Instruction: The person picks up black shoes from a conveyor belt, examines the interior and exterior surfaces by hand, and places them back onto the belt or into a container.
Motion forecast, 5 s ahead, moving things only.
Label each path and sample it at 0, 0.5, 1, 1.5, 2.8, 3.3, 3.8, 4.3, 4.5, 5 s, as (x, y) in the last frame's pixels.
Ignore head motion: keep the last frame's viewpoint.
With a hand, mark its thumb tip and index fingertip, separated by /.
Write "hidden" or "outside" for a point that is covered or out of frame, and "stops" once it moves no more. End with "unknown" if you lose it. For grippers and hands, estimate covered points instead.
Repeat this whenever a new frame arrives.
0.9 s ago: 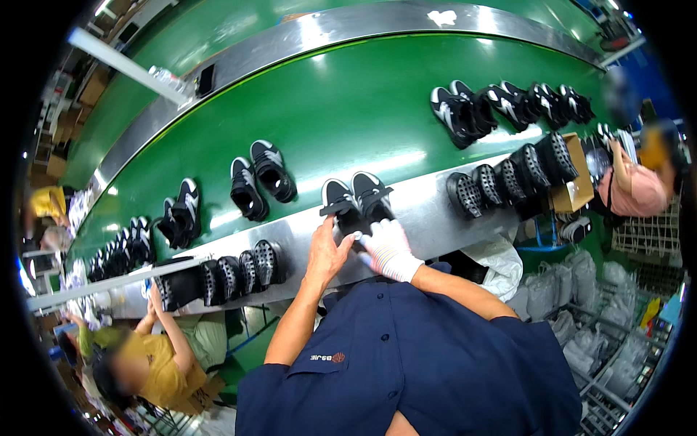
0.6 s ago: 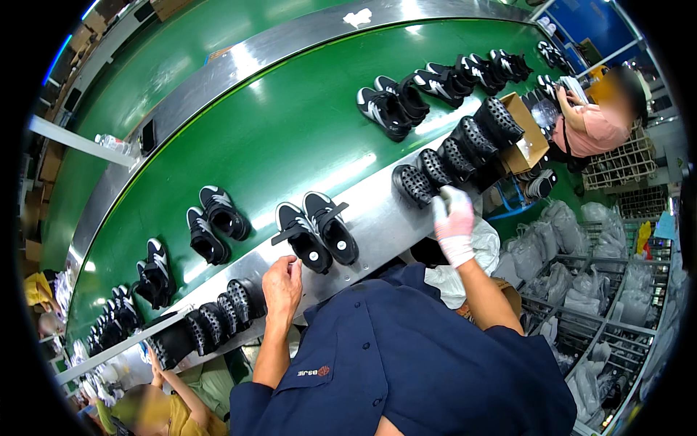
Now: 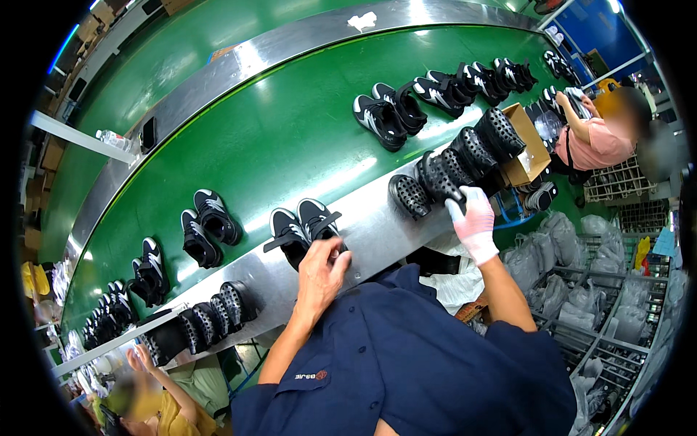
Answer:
black and white sneaker: (290, 237) (290, 237) (290, 237) (290, 237) (251, 253) (264, 268) (245, 304) (245, 304) (245, 304) (281, 249)
black and white sneaker: (320, 225) (320, 225) (328, 212) (335, 217) (336, 222) (333, 221) (322, 230) stops
black perforated plastic shoe insert: (439, 180) (359, 265) hidden hidden hidden hidden hidden hidden hidden hidden
black perforated plastic shoe insert: (221, 315) (221, 315) (221, 315) (221, 315) (221, 315) (221, 315) (216, 312) (268, 301) (279, 305) (325, 268)
left hand: (348, 255)/(340, 236) (347, 242)/(333, 227) (334, 220)/(335, 214) (331, 232)/(324, 219) (271, 263)/(247, 261) (312, 270)/(307, 260) (234, 324)/(222, 327) (253, 297)/(228, 284) (256, 273)/(258, 264) (299, 251)/(290, 248)
right hand: (444, 205)/(456, 192) (368, 278)/(381, 271) (343, 241)/(351, 230) (346, 242)/(360, 229) (354, 226)/(362, 217) (348, 234)/(361, 222) (333, 243)/(336, 240) (266, 293)/(265, 295) (280, 302)/(279, 289) (334, 278)/(352, 267)

